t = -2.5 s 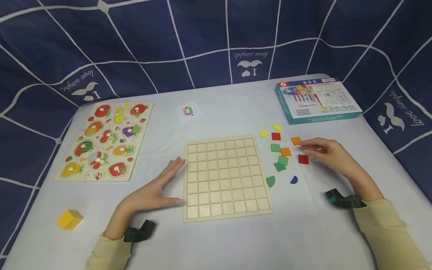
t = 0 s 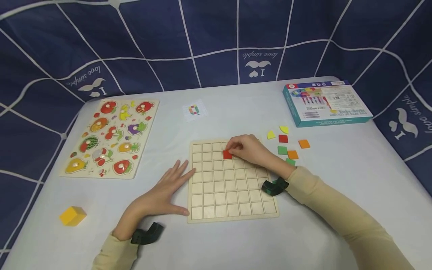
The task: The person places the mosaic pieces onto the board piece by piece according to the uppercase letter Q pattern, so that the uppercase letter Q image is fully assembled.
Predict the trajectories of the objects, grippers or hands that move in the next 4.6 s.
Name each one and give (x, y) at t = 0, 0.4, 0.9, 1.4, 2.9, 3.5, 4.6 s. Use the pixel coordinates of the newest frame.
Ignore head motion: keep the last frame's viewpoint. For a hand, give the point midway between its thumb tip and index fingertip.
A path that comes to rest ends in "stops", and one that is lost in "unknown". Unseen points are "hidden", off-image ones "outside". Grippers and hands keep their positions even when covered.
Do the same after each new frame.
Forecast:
orange square tile: (293, 154) (293, 154) (293, 154) (293, 155) (220, 160) (219, 165) (219, 165)
right hand: (225, 152) (229, 148) (289, 145) (294, 156) (220, 157) (217, 162) (292, 155)

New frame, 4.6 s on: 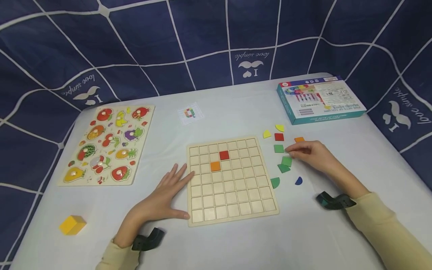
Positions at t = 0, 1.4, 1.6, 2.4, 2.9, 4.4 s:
green square tile: (287, 161) (282, 159) (273, 153) (236, 163) stops
green square tile: (279, 149) (279, 149) (279, 149) (279, 149) (279, 149) (268, 151)
right hand: (288, 153) (285, 158) (275, 152) (236, 160) (239, 156) (270, 151)

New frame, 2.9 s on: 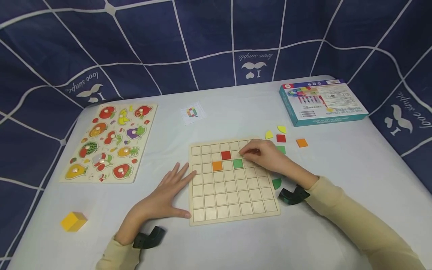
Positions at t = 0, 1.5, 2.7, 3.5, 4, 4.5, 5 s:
green square tile: (281, 149) (270, 152) (241, 175) stops
green quarter-circle tile: (277, 183) (277, 183) (277, 183) (277, 183) (277, 185) (277, 178) (279, 171)
right hand: (241, 156) (272, 152) (239, 173) (281, 163) (273, 184) (274, 185) (277, 175)

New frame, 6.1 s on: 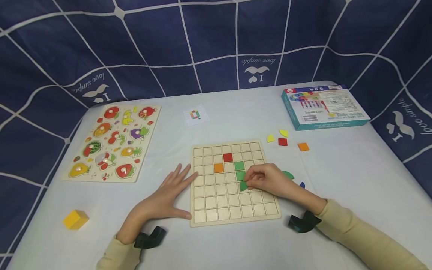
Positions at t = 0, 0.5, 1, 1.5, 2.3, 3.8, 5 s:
green quarter-circle tile: (288, 175) (288, 175) (288, 175) (288, 175) (286, 174) (225, 181) (221, 188)
right hand: (245, 186) (242, 185) (245, 182) (280, 167) (285, 177) (221, 179) (223, 178)

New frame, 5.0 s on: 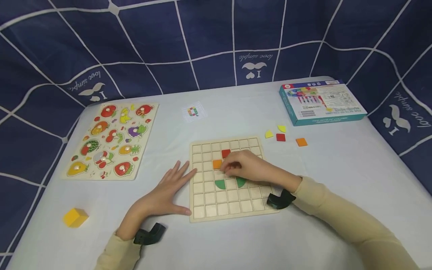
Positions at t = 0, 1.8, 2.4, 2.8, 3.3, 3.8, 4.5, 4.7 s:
orange square tile: (301, 142) (296, 141) (229, 161) (219, 171) stops
right hand: (222, 175) (299, 138) (232, 158) (219, 169) (219, 171) (264, 161) (300, 183) (299, 184)

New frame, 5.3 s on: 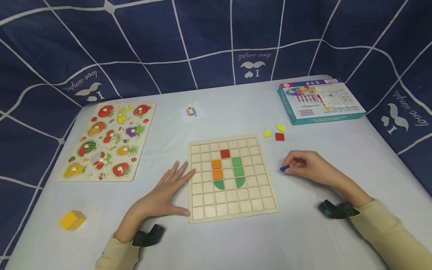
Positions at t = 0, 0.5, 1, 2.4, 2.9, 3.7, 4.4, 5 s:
blue semicircle tile: (285, 168) (251, 183) (242, 191) stops
red square tile: (279, 137) (279, 137) (279, 137) (279, 137) (279, 138) (278, 142) (243, 139) (222, 153)
right hand: (285, 172) (251, 186) (241, 197) (272, 146) (280, 138) (282, 140) (247, 137) (224, 151)

